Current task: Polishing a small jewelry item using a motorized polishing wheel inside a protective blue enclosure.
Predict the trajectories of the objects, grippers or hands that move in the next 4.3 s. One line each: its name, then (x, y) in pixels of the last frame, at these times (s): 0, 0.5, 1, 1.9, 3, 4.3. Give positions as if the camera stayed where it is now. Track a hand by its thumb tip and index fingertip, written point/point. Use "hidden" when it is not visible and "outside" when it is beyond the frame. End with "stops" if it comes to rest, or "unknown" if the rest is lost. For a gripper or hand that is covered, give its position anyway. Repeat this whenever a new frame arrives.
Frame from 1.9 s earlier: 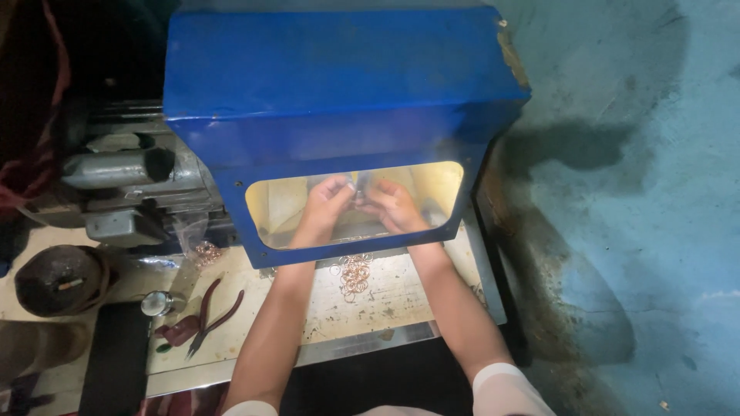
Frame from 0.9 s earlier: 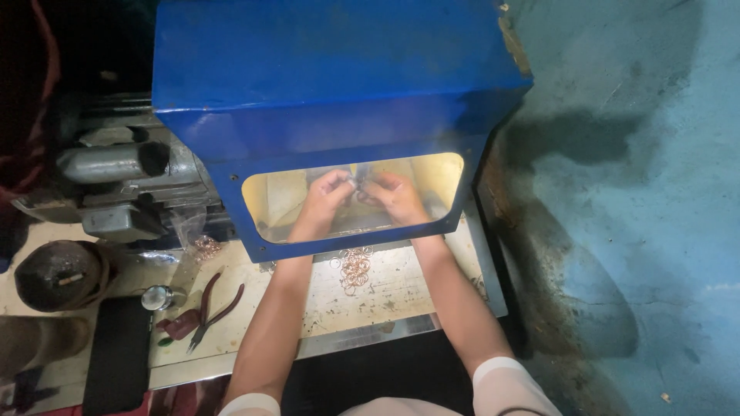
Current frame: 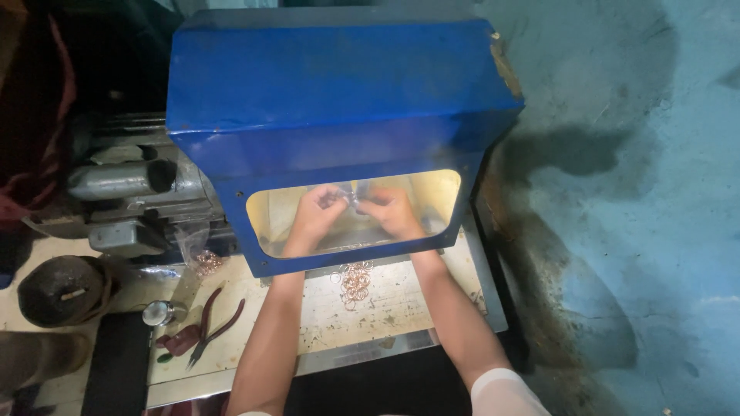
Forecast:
left hand: (350, 197)/(346, 189) (348, 191)/(350, 189) (355, 197)/(355, 190) (348, 193)/(349, 189) (349, 195)/(347, 185) (356, 212)/(353, 208)
right hand: (350, 207)/(356, 205) (354, 198)/(360, 202) (358, 196)/(360, 202) (348, 192)/(353, 196) (352, 194)/(353, 196) (352, 206)/(352, 208)

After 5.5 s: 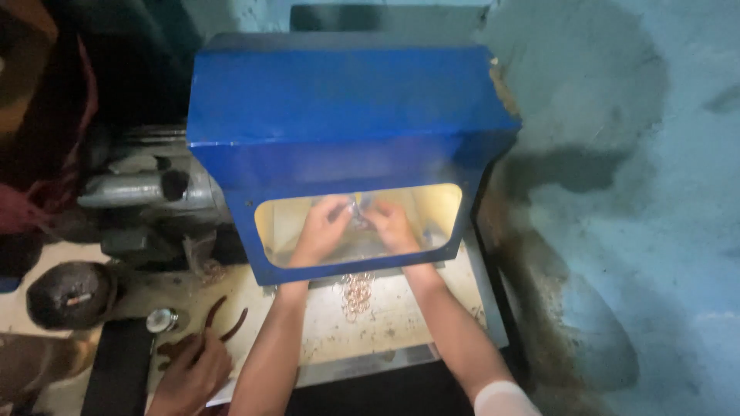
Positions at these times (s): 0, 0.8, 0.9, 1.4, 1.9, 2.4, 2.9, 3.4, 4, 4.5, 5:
small metal ring: (357, 209) (359, 215) (361, 216) (364, 217) (367, 218) (374, 213) (373, 211) (370, 212) (367, 219) (363, 211) (359, 212)
left hand: (352, 209)/(353, 201) (356, 216)/(362, 212) (359, 220)/(363, 215) (361, 223)/(363, 219) (364, 225)/(364, 219) (376, 216)/(374, 216) (372, 213)/(371, 210) (369, 213)/(367, 210) (370, 225)/(364, 222) (361, 218)/(356, 211) (359, 216)/(356, 208)
right hand: (356, 208)/(358, 209) (352, 216)/(355, 216) (356, 217)/(358, 215) (360, 219)/(360, 215) (365, 219)/(364, 217) (375, 210)/(377, 211) (372, 205)/(376, 212) (365, 203)/(370, 211) (366, 216)/(368, 221) (365, 216)/(368, 217) (358, 218)/(362, 215)

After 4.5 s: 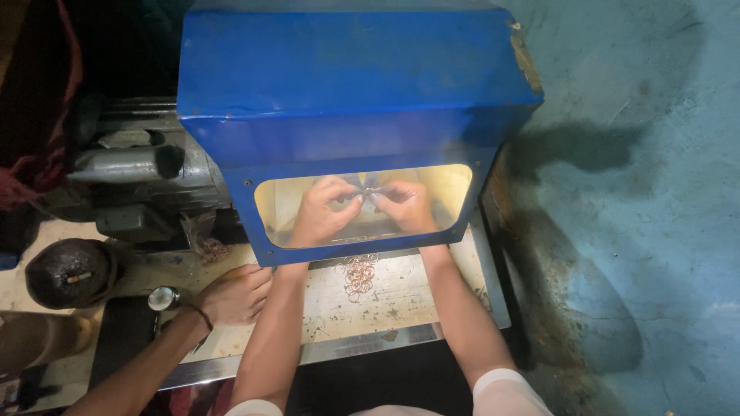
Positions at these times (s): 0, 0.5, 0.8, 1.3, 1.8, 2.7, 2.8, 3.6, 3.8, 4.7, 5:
left hand: (365, 199)/(360, 192) (363, 197)/(360, 189) (362, 188)/(359, 184) (363, 187)/(359, 182) (360, 184)/(355, 180) (361, 188)/(364, 185) (356, 192)/(354, 185) (361, 187)/(361, 186) (362, 192)/(363, 192) stops

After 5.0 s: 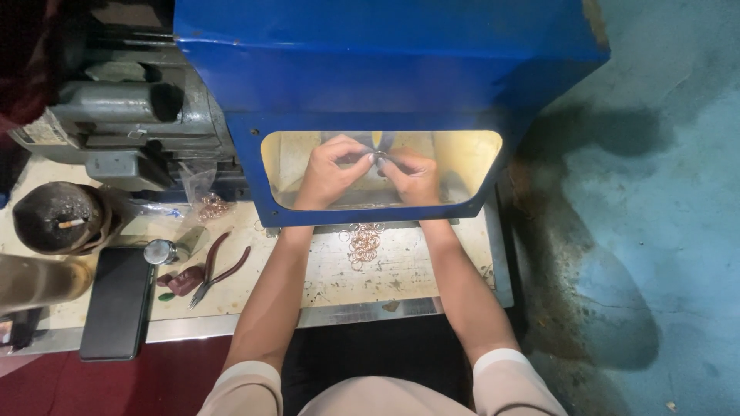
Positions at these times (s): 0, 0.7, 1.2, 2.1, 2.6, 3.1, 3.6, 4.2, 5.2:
small metal ring: (378, 155) (376, 153) (371, 153) (367, 154) (369, 152) (370, 152) (375, 255) (386, 285) (389, 261)
left hand: (376, 157)/(373, 151) (371, 152)/(372, 146) (370, 152)/(373, 148) (369, 151)/(364, 144) (369, 149)/(367, 143) (355, 137)/(350, 134) (344, 134)/(346, 133) stops
right hand: (377, 162)/(377, 164) (379, 155)/(377, 160) (375, 156)/(372, 154) (366, 154)/(372, 156) (370, 154)/(373, 162) (366, 157)/(372, 165) (374, 256)/(375, 260) (387, 281)/(383, 278) (386, 263)/(389, 252)

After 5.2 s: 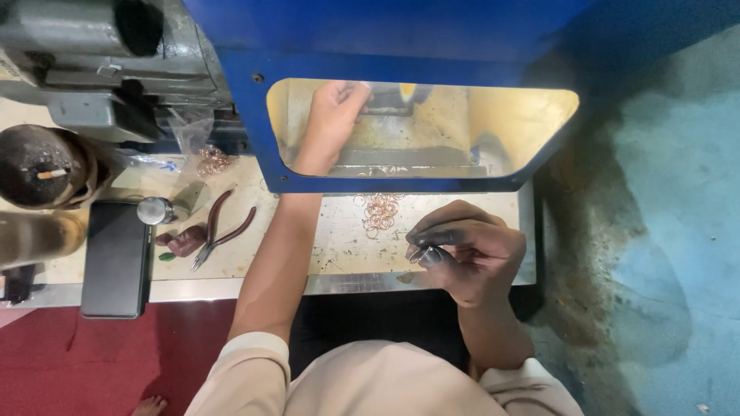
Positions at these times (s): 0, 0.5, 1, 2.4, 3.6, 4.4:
small metal ring: (421, 253) (413, 258) (414, 263) (364, 197) (400, 107) (403, 112)
left hand: (366, 89)/(367, 87) (369, 84)/(371, 85) (369, 83)/(371, 85) (349, 67)/(343, 73) (397, 107)/(388, 91) (410, 105)/(404, 96)
right hand: (418, 256)/(421, 242) (414, 260)/(417, 245) (412, 263)/(414, 249) (363, 205)/(375, 176) (403, 107)/(408, 94) (406, 111)/(409, 114)

